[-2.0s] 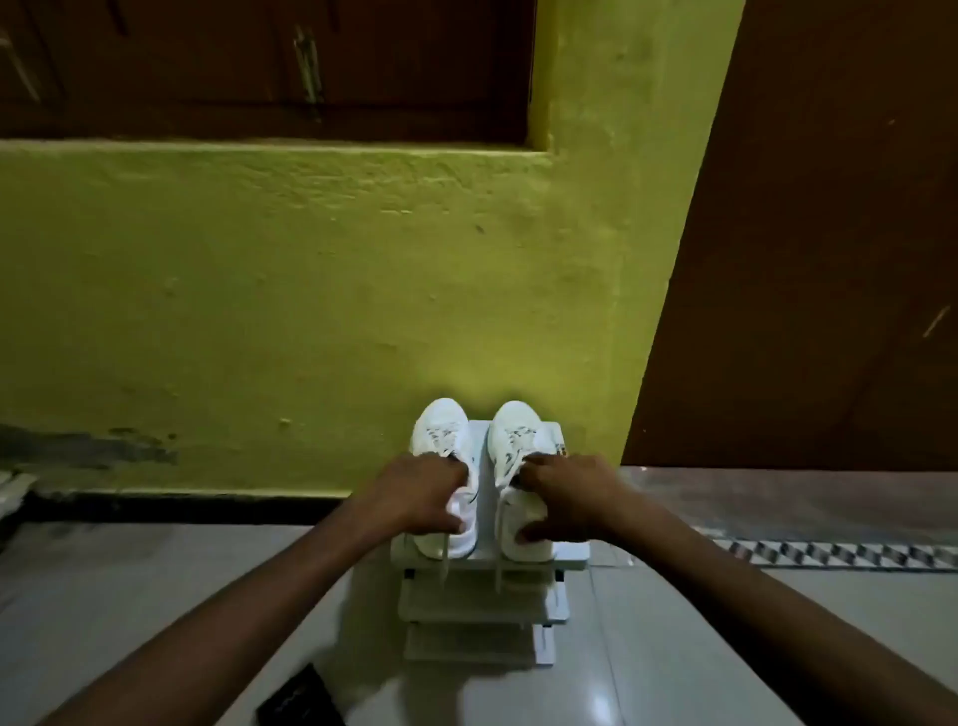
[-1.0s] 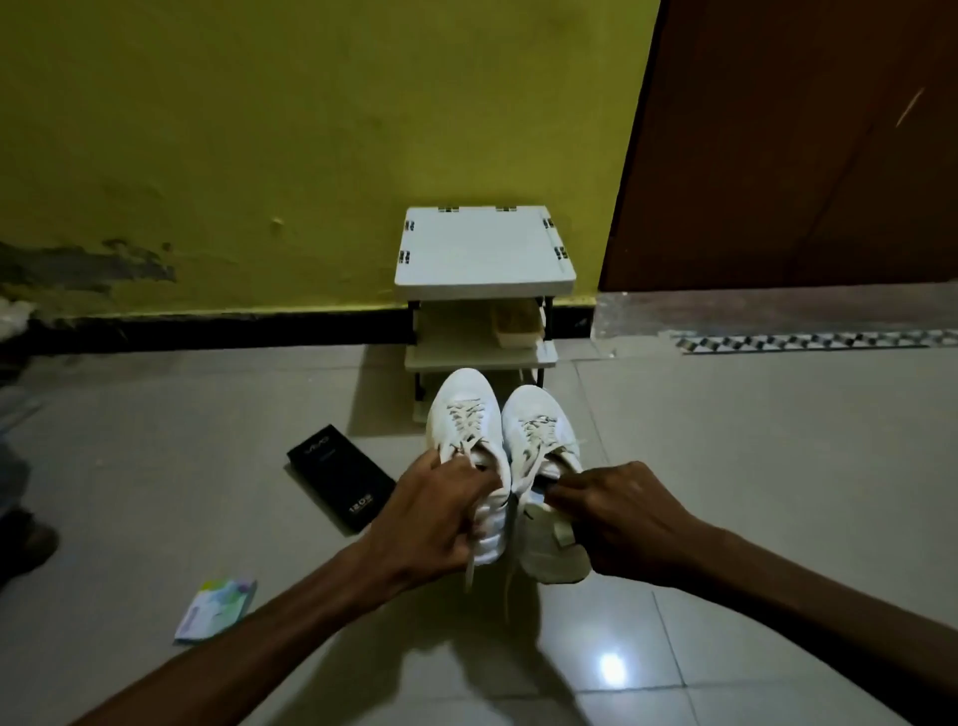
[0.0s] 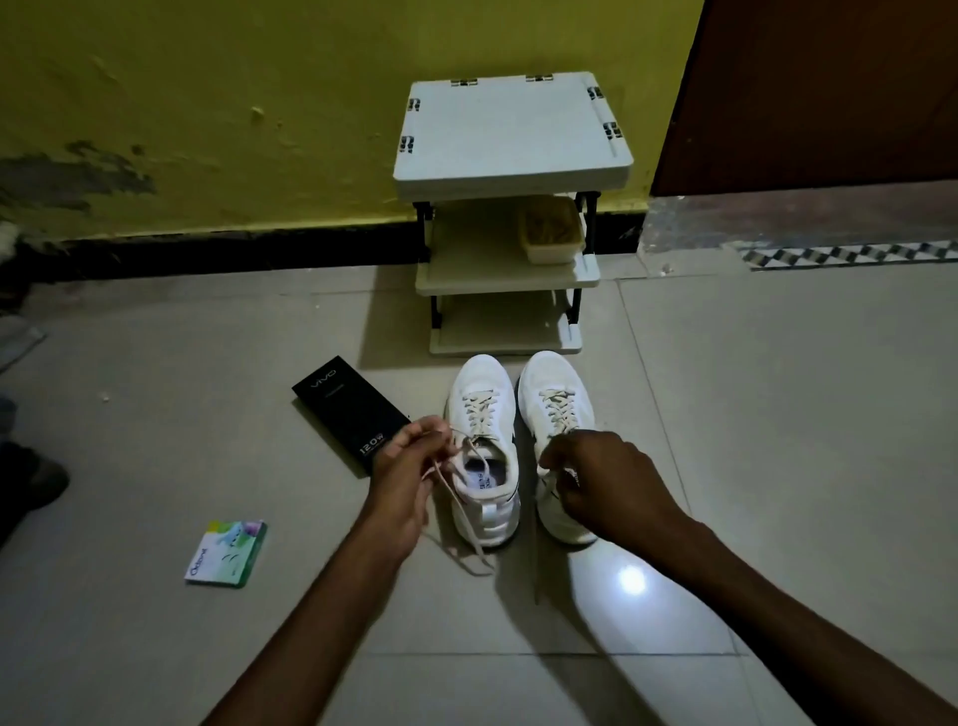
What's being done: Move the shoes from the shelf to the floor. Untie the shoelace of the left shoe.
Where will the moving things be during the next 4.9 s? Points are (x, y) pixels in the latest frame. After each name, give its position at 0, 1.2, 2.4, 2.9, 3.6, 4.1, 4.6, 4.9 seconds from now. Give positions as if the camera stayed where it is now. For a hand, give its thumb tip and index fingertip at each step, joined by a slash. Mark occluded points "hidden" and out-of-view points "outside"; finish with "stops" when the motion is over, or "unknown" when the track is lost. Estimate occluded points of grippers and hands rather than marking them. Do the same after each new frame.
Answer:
white sneaker: (482, 449) (483, 455) (485, 450) (483, 480) (481, 482) (482, 482) (487, 483) (475, 490)
left hand: (447, 438)/(446, 426) (463, 401)/(475, 438) (517, 509)/(508, 431) (502, 472)/(487, 449) (472, 469)/(461, 450) (466, 480)/(468, 456) (485, 471)/(482, 471) (487, 446)/(478, 470)
right hand: (559, 473)/(540, 453) (503, 349)/(511, 403) (568, 522)/(552, 417) (528, 459)/(530, 408) (499, 503)/(508, 488) (514, 484)/(515, 471) (500, 492)/(506, 474) (513, 483)/(515, 471)

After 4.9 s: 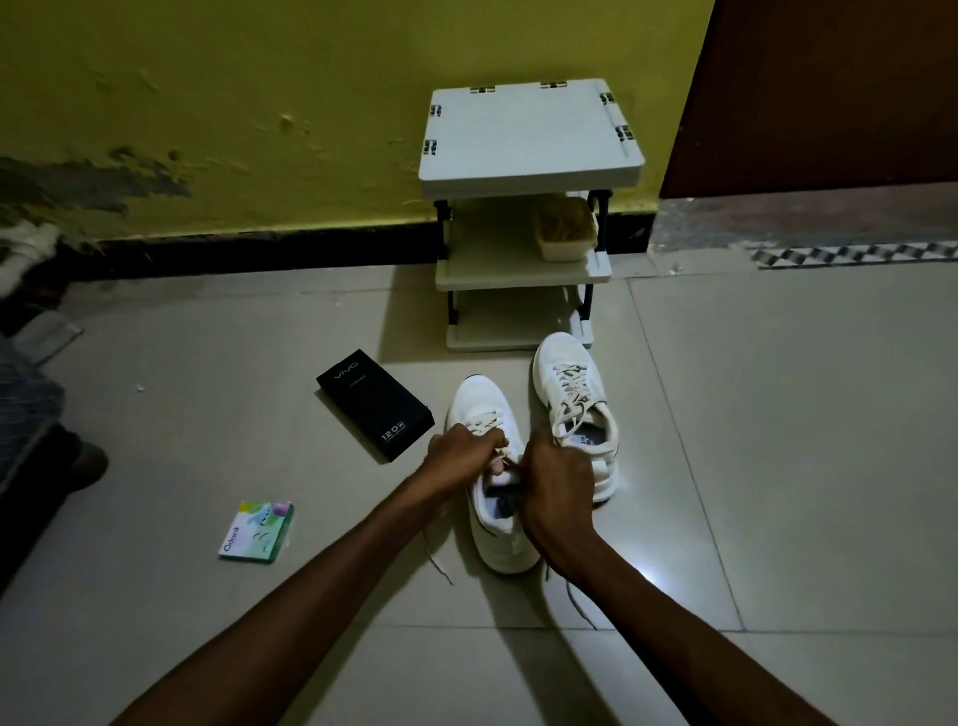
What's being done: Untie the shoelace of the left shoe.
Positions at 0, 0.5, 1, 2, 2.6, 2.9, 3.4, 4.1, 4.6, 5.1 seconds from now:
left hand: (506, 428)/(496, 453) (493, 431)/(499, 429) (491, 429)/(481, 438) (452, 432)/(461, 418) (473, 440)/(440, 435) (487, 467)/(473, 479) (477, 466)/(461, 482) (481, 472)/(468, 491) (481, 466)/(483, 465) (437, 399)/(416, 390)
right hand: (529, 464)/(531, 453) (525, 467)/(521, 456) (524, 461)/(520, 451) (512, 465)/(512, 453) (498, 470)/(512, 453) (501, 463)/(509, 448) (506, 458)/(511, 447) (507, 461)/(511, 449) (503, 470)/(513, 458) (506, 465)/(520, 475)

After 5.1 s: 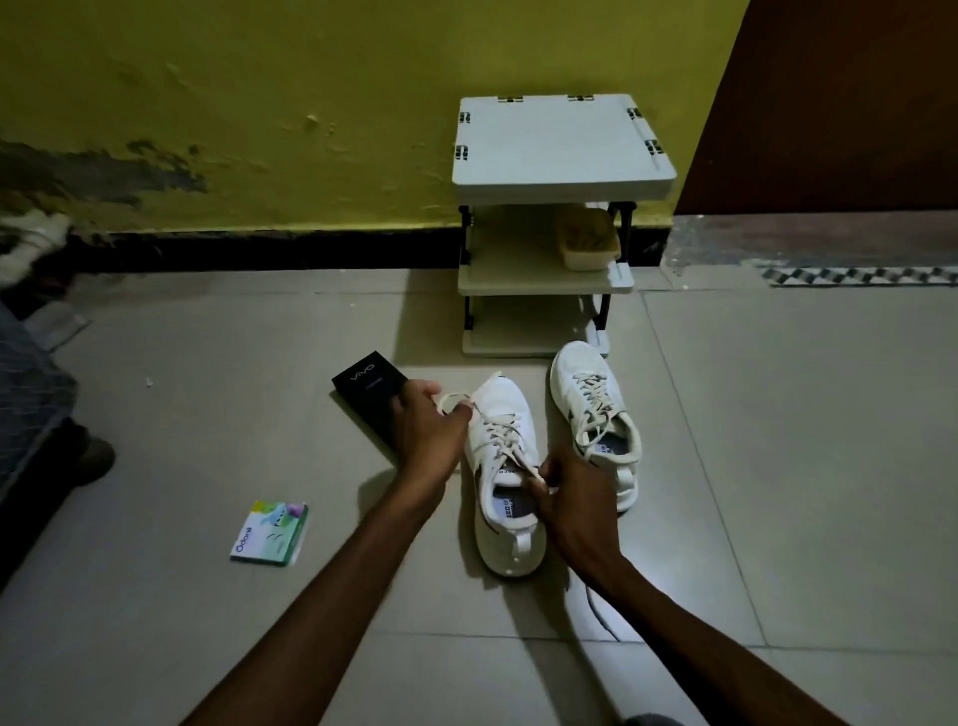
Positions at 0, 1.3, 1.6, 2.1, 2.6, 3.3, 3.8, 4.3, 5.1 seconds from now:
left hand: (464, 403)/(442, 393) (516, 444)/(510, 462) (515, 421)/(503, 460) (503, 422)/(499, 428) (465, 428)/(451, 447) (506, 455)/(461, 389) (493, 462)/(463, 430) (487, 457)/(449, 403) (495, 456)/(457, 414)
right hand: (531, 472)/(546, 482) (519, 470)/(531, 483) (522, 473)/(533, 484) (516, 474)/(528, 481) (525, 473)/(535, 487) (509, 478)/(524, 466) (523, 463)/(530, 467) (496, 480)/(512, 471) (496, 470)/(509, 466)

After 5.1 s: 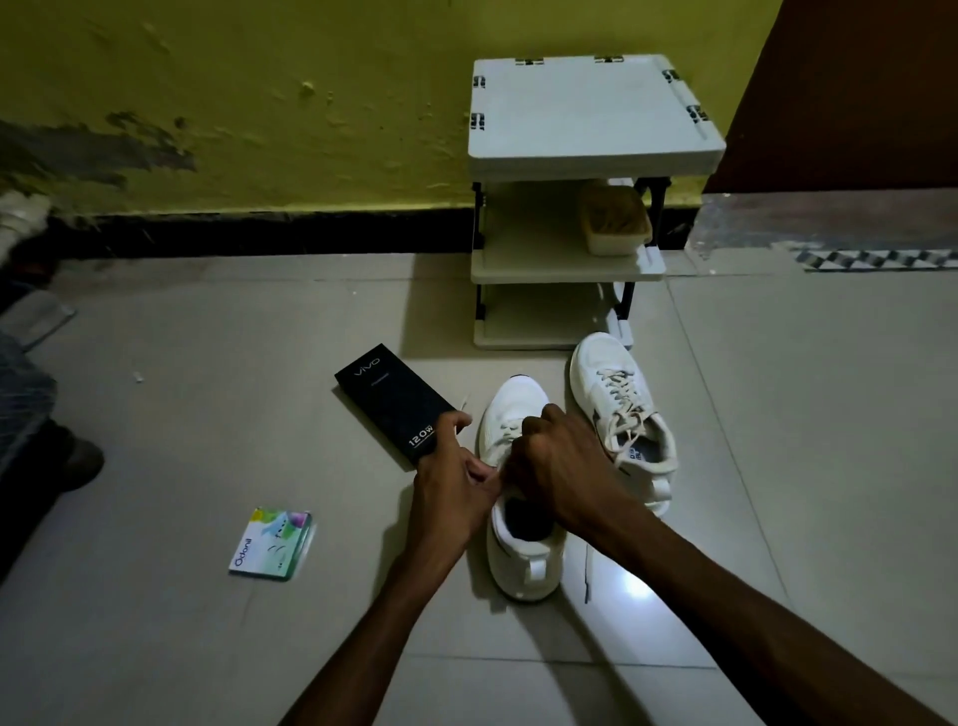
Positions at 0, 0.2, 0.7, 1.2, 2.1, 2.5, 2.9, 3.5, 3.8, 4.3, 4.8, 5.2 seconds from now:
left hand: (519, 466)/(475, 418) (501, 471)/(472, 422) (504, 474)/(478, 420) (503, 468)/(498, 441) (516, 473)/(504, 459) (513, 474)/(505, 468) (515, 475)/(508, 479) (540, 470)/(539, 449) (541, 477)/(533, 472) (490, 448)/(510, 440) (520, 426)/(537, 447) (539, 450)/(517, 492)
right hand: (518, 480)/(534, 475) (588, 377)/(591, 377) (504, 465)/(520, 456) (562, 408)/(567, 417) (541, 419)/(549, 435) (537, 411)/(534, 428) (567, 413)/(567, 436) (565, 434)/(559, 426) (548, 477)/(572, 494) (553, 481)/(563, 480) (542, 467)/(568, 480) (550, 476)/(567, 483)

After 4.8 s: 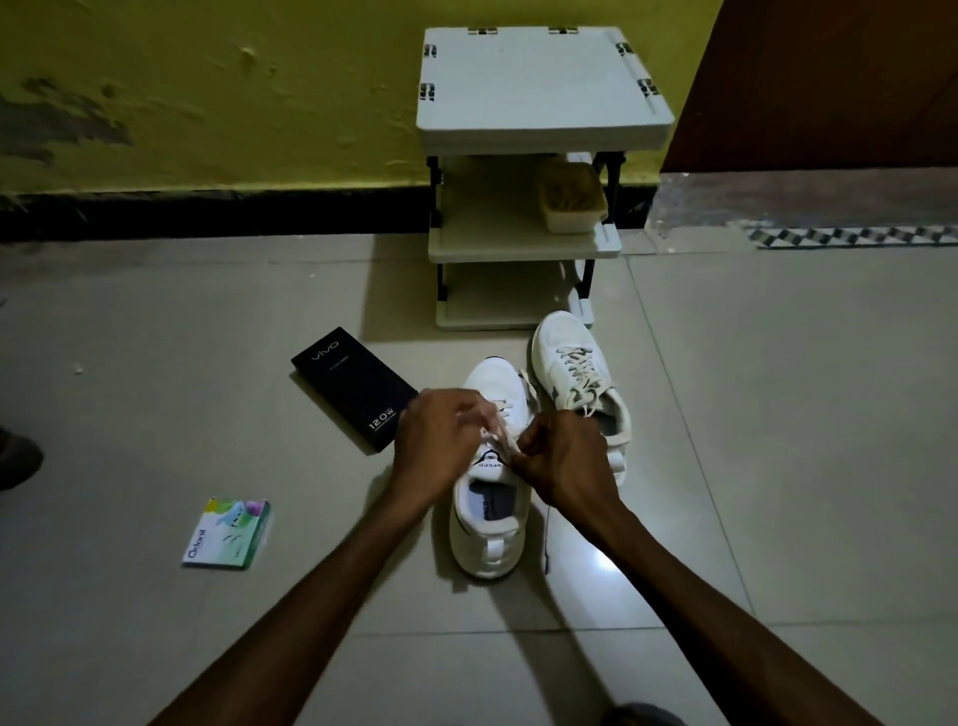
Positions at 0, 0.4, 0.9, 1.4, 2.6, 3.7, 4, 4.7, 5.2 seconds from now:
left hand: (476, 404)/(493, 424) (494, 427)/(473, 470) (483, 404)/(471, 427) (513, 448)/(497, 447) (476, 426)/(458, 429) (462, 452)/(436, 476) (466, 449)/(443, 476) (462, 452)/(433, 474) (467, 451)/(447, 480)
right hand: (499, 444)/(524, 456) (507, 453)/(523, 459) (512, 454)/(531, 462) (505, 449)/(522, 456) (503, 446)/(510, 425) (533, 407)/(549, 409) (484, 448)/(490, 427) (492, 442)/(495, 434) (538, 342)/(541, 345)

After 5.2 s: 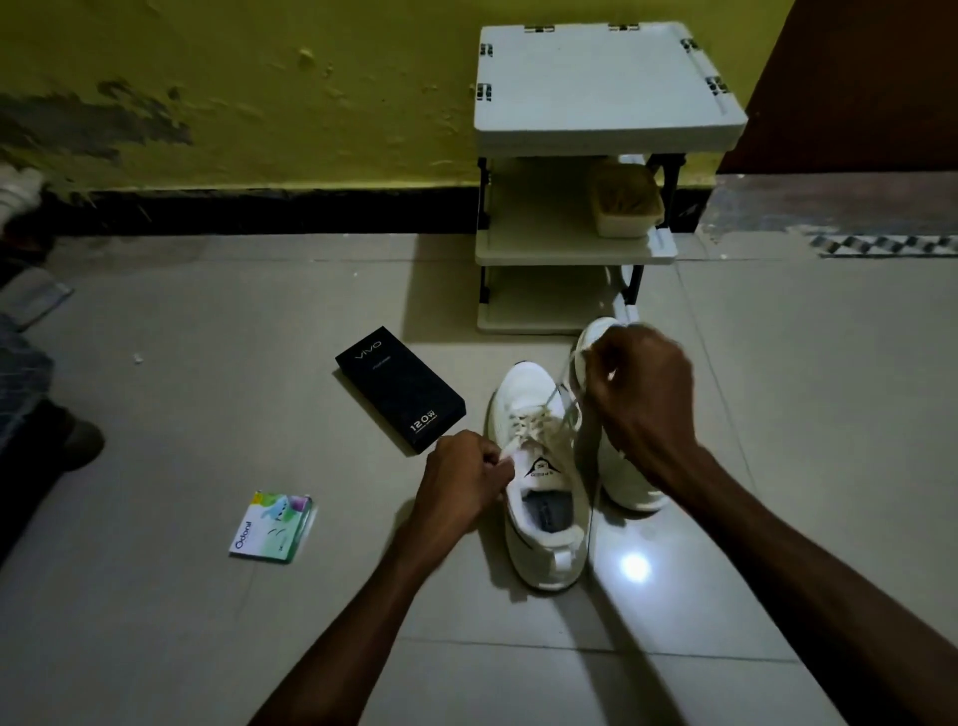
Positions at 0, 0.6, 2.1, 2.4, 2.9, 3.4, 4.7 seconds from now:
left hand: (513, 459)/(491, 488) (508, 464)/(494, 478) (522, 473)/(504, 484) (532, 464)/(539, 448) (502, 404)/(493, 405) (542, 452)/(531, 445) (495, 378)/(495, 379)
right hand: (593, 351)/(595, 354) (531, 440)/(534, 433) (576, 363)/(565, 354) (578, 416)/(576, 380) (569, 469)/(594, 501) (557, 469)/(591, 495) (564, 474)/(586, 492)

